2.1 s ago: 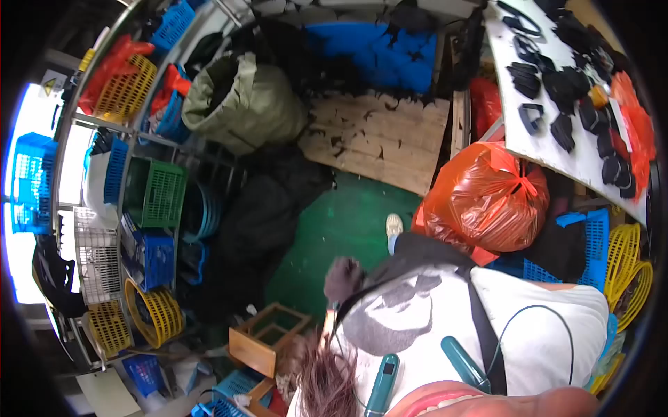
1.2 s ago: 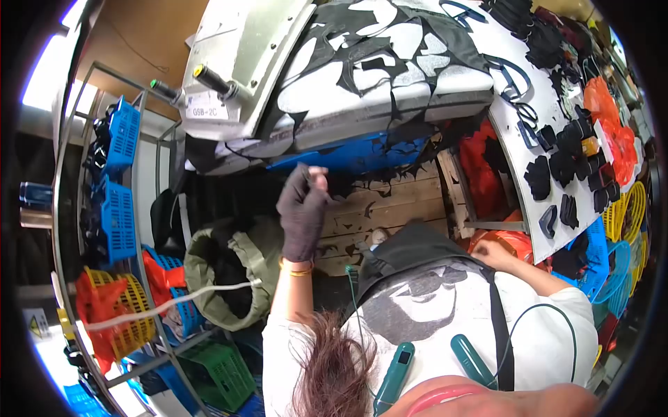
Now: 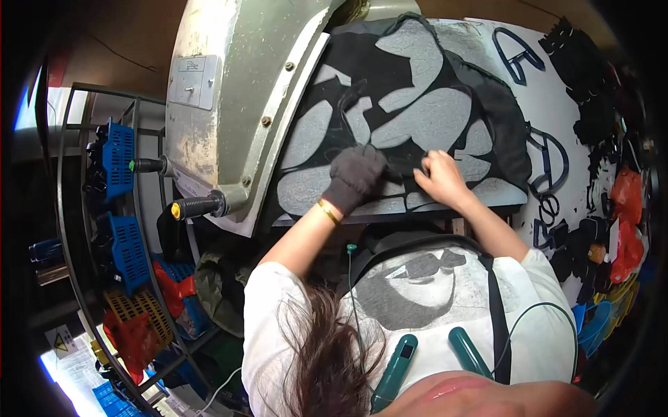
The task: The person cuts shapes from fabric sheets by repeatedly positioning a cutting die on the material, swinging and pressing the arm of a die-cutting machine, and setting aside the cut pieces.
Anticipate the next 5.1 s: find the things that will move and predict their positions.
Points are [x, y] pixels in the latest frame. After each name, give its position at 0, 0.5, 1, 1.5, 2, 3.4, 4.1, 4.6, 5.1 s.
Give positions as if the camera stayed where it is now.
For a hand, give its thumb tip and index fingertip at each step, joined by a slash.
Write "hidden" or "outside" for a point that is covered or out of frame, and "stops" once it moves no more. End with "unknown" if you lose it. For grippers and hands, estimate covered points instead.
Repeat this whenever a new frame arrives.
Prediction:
grey-green press swing arm: [235, 109] [235, 109] [235, 109] [235, 109] [235, 109] [235, 109] [222, 96] [221, 89] [276, 101]
black fabric sheet with cutouts: [391, 115] [372, 122] [379, 113] [413, 123] [423, 129] [392, 120] [388, 128] stops
square blue cutting die: [558, 235] [558, 235] [558, 235] [558, 235] [558, 235] [501, 108] [410, 94] stops
left hand: [375, 167]/[374, 161] [328, 158]/[312, 149] [331, 143]/[321, 136] [400, 83]/[400, 56] [408, 109]/[410, 87] [333, 138]/[317, 127] [189, 199]/[174, 203] [150, 201]/[159, 201] [272, 213]/[281, 201]
right hand: [416, 173]/[428, 174] [396, 79]/[415, 73] [421, 75]/[424, 59] [432, 201]/[430, 190] [524, 203]/[530, 197] [511, 123]/[518, 109] [422, 120]/[431, 79] stops

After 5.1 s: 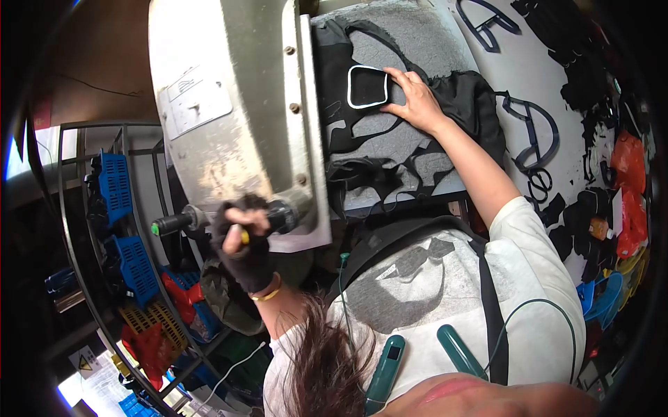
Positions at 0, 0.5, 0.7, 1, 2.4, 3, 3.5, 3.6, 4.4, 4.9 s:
grey-green press swing arm: [235, 120] [281, 115] [281, 116] [261, 118] [175, 128] stops
black fabric sheet with cutouts: [371, 125] [371, 125] [371, 125] [371, 125] [332, 118] [347, 116] [324, 129] [333, 125] [371, 100] [356, 112]
square blue cutting die: [367, 88] [371, 85] [372, 84] [374, 82] [371, 89] [391, 47] [390, 60] [382, 115] [536, 256] [555, 200]
left hand: [233, 232]/[242, 218] [399, 129]/[413, 152] [398, 127]/[414, 148] [337, 173]/[356, 175] [281, 81]/[279, 77] [300, 102]/[301, 103] [239, 163]/[241, 158] [295, 146]/[295, 141] [328, 55]/[328, 48] [300, 139]/[280, 124]
right hand: [385, 107]/[387, 70] [427, 92]/[427, 89] [422, 90]/[421, 90] [382, 81]/[393, 68] [377, 84]/[385, 71] [384, 40]/[376, 36] [370, 47]/[366, 49] [362, 95]/[351, 91] [541, 250]/[542, 244] [564, 201]/[562, 205]

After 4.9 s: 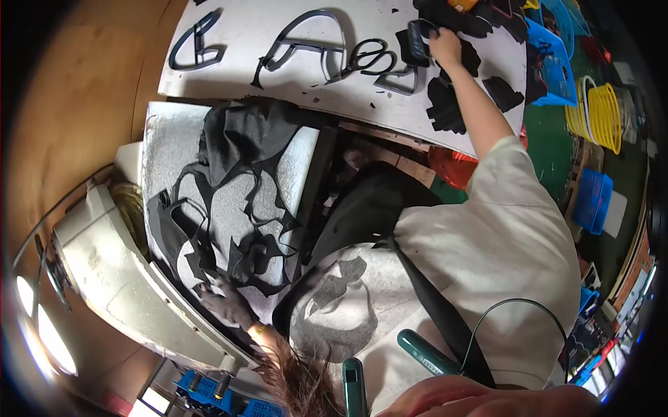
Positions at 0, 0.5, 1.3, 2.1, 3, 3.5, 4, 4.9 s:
black fabric sheet with cutouts: [230, 208] [229, 192] [230, 231] [219, 263] [212, 279] [218, 269] [211, 288] [210, 298]
pointed L-shaped blue cutting die: [398, 81] [398, 81] [399, 86] [288, 110] [199, 232] [207, 223] [206, 282] [211, 282]
left hand: [217, 280]/[200, 286] [237, 287]/[225, 284] [251, 303]/[239, 300] [215, 303]/[202, 295] [224, 324]/[221, 331] [229, 300]/[214, 296] [220, 309]/[204, 310] [219, 304]/[200, 303]
right hand: [428, 31]/[433, 34] [417, 101]/[420, 95] [412, 106]/[412, 96] [296, 138]/[296, 126] [205, 263]/[204, 254] [182, 234]/[181, 230] [195, 285]/[194, 280] [217, 286]/[190, 282]

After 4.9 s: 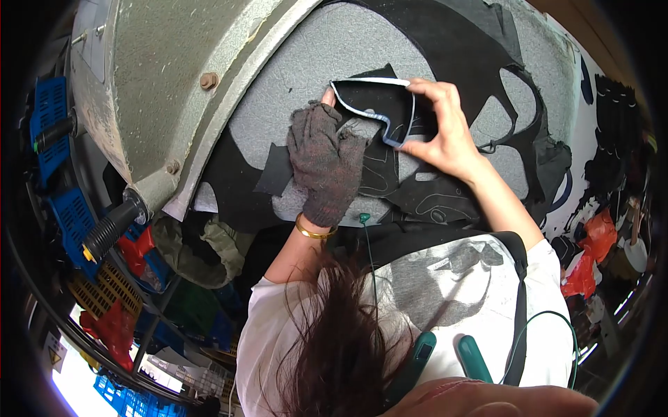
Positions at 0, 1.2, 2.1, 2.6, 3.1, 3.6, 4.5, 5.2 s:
grey-green press swing arm: [157, 83] [157, 83] [157, 83] [157, 83] [157, 83] [157, 83] [188, 35] [252, 38]
black fabric sheet with cutouts: [407, 151] [407, 151] [407, 151] [407, 151] [407, 151] [434, 119] [457, 126] [457, 126]
pointed L-shaped blue cutting die: [378, 105] [396, 113] [520, 124] [505, 141] [515, 174] [478, 58] [454, 21] [466, 28]
left hand: [345, 136]/[331, 90] [391, 158]/[382, 137] [345, 201]/[331, 179] [414, 230]/[424, 199] [437, 176]/[446, 143] [394, 48]/[381, 2] [38, 158]/[29, 152] [43, 225]/[53, 215]
right hand: [404, 142]/[410, 86] [423, 140]/[427, 120] [512, 148]/[526, 152] [502, 170]/[511, 164] [507, 200]/[515, 197] [505, 65]/[503, 54] [456, 62]/[480, 4] [507, 87]/[536, 56]

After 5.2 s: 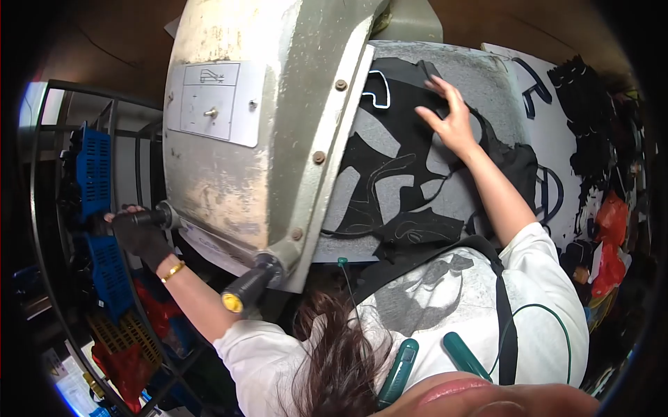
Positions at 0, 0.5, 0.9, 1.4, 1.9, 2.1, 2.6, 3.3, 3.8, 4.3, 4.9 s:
grey-green press swing arm: [261, 130] [284, 118] [280, 121] [239, 112] [225, 105] [216, 98] [210, 89] [221, 111] [277, 125] [336, 127] [317, 125]
pointed L-shaped blue cutting die: [376, 90] [380, 89] [383, 88] [387, 87] [475, 90] [466, 126] [446, 141] [443, 134] stops
left hand: [108, 217]/[119, 214] [151, 221]/[159, 220] [137, 234]/[145, 223] [104, 154]/[115, 150] [129, 152]/[122, 146] [126, 150]/[121, 146] [120, 150]/[117, 145] [124, 155]/[117, 154] [148, 221]/[165, 213] [242, 272]/[256, 255] [197, 260]/[208, 234]
right hand: [419, 116]/[430, 81] [448, 113]/[449, 112] [444, 118]/[446, 116] [406, 107]/[411, 103] [481, 116]/[480, 117] [472, 158]/[475, 157] [450, 174]/[455, 171] [448, 163]/[452, 159] [447, 159]/[455, 144] [467, 152]/[465, 149] [443, 120]/[443, 113]

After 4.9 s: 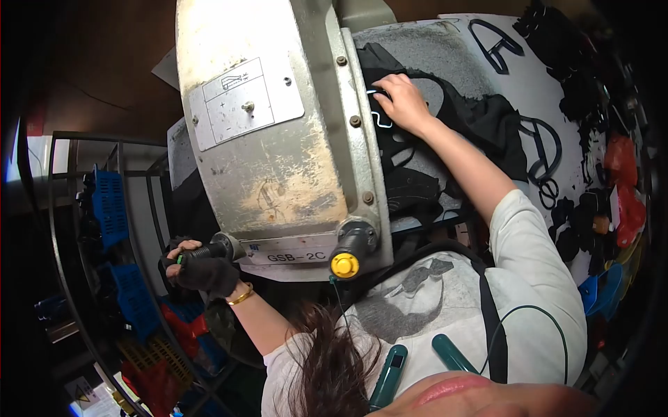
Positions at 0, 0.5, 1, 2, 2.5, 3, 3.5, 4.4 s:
grey-green press swing arm: [273, 136] [270, 131] [255, 135] [292, 134] [376, 150] [320, 153] [280, 157] [127, 177]
black fabric sheet with cutouts: [412, 141] [412, 141] [412, 141] [412, 141] [412, 141] [412, 141] [412, 141] [319, 180]
pointed L-shaped blue cutting die: [379, 108] [444, 133] [434, 123] [412, 90] [431, 94] [408, 86] [389, 81] [413, 73]
left hand: [168, 272]/[174, 250] [139, 225]/[150, 223] [137, 227]/[142, 228] [141, 234]/[158, 231] [185, 291]/[211, 271] [197, 289]/[213, 267] [149, 248]/[147, 250] [175, 203]/[157, 200]
right hand: [377, 97]/[376, 89] [458, 127]/[457, 115] [457, 132]/[459, 124] [429, 107]/[432, 97] [452, 114]/[454, 109] [449, 111]/[449, 106] [387, 96]/[391, 73] [408, 89]/[420, 64]

